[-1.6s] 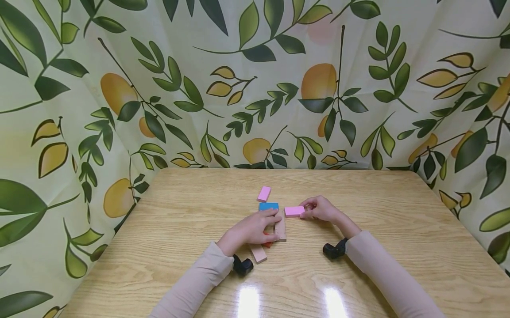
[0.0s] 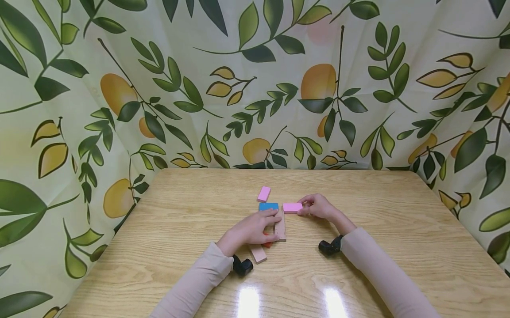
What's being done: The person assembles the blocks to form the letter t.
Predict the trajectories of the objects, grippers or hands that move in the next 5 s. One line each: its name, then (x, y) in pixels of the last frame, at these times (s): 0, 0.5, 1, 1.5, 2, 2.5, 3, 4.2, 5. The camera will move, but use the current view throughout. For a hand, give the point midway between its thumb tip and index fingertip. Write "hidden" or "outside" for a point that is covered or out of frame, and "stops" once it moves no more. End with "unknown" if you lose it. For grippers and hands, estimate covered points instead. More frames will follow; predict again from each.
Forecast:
right hand: (301, 211) (300, 210) (300, 210) (298, 211) (297, 210) (296, 210) (297, 209) (296, 203) (288, 213)

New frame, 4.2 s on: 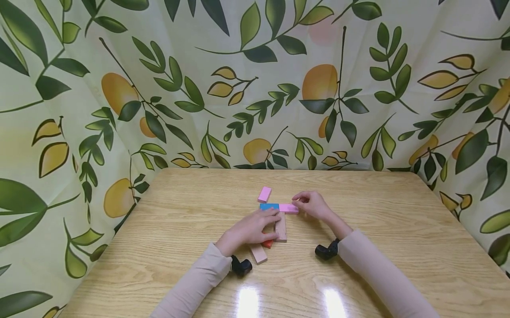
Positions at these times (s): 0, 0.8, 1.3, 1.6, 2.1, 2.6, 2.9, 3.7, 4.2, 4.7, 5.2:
left hand: (283, 228) (267, 206) (264, 198) (263, 196) (262, 193) (264, 190) stops
right hand: (296, 203) (289, 213) (285, 218) (282, 221) (280, 222) stops

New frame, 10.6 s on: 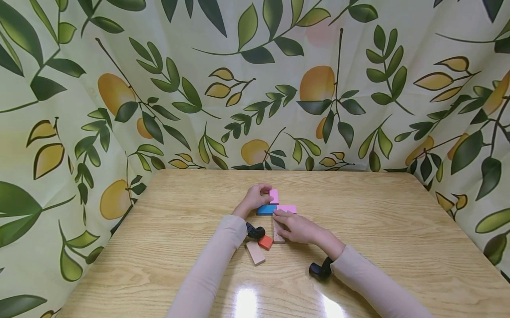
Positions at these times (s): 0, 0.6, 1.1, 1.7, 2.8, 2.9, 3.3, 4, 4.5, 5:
left hand: (275, 193) (276, 193) (277, 193) (277, 194) (278, 195) (278, 195) (278, 197) (277, 200) (280, 208) (282, 220)

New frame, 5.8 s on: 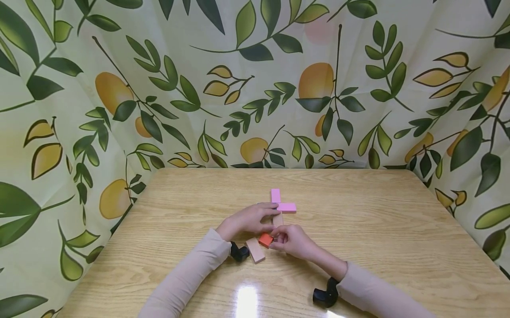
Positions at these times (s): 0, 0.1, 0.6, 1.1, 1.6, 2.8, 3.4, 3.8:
orange square block: (265, 240) (265, 240) (266, 239) (266, 239) (266, 241) (271, 248) (275, 251) (277, 252)
right hand: (272, 245) (272, 245) (271, 244) (271, 245) (271, 248) (276, 255) (280, 256) (283, 257)

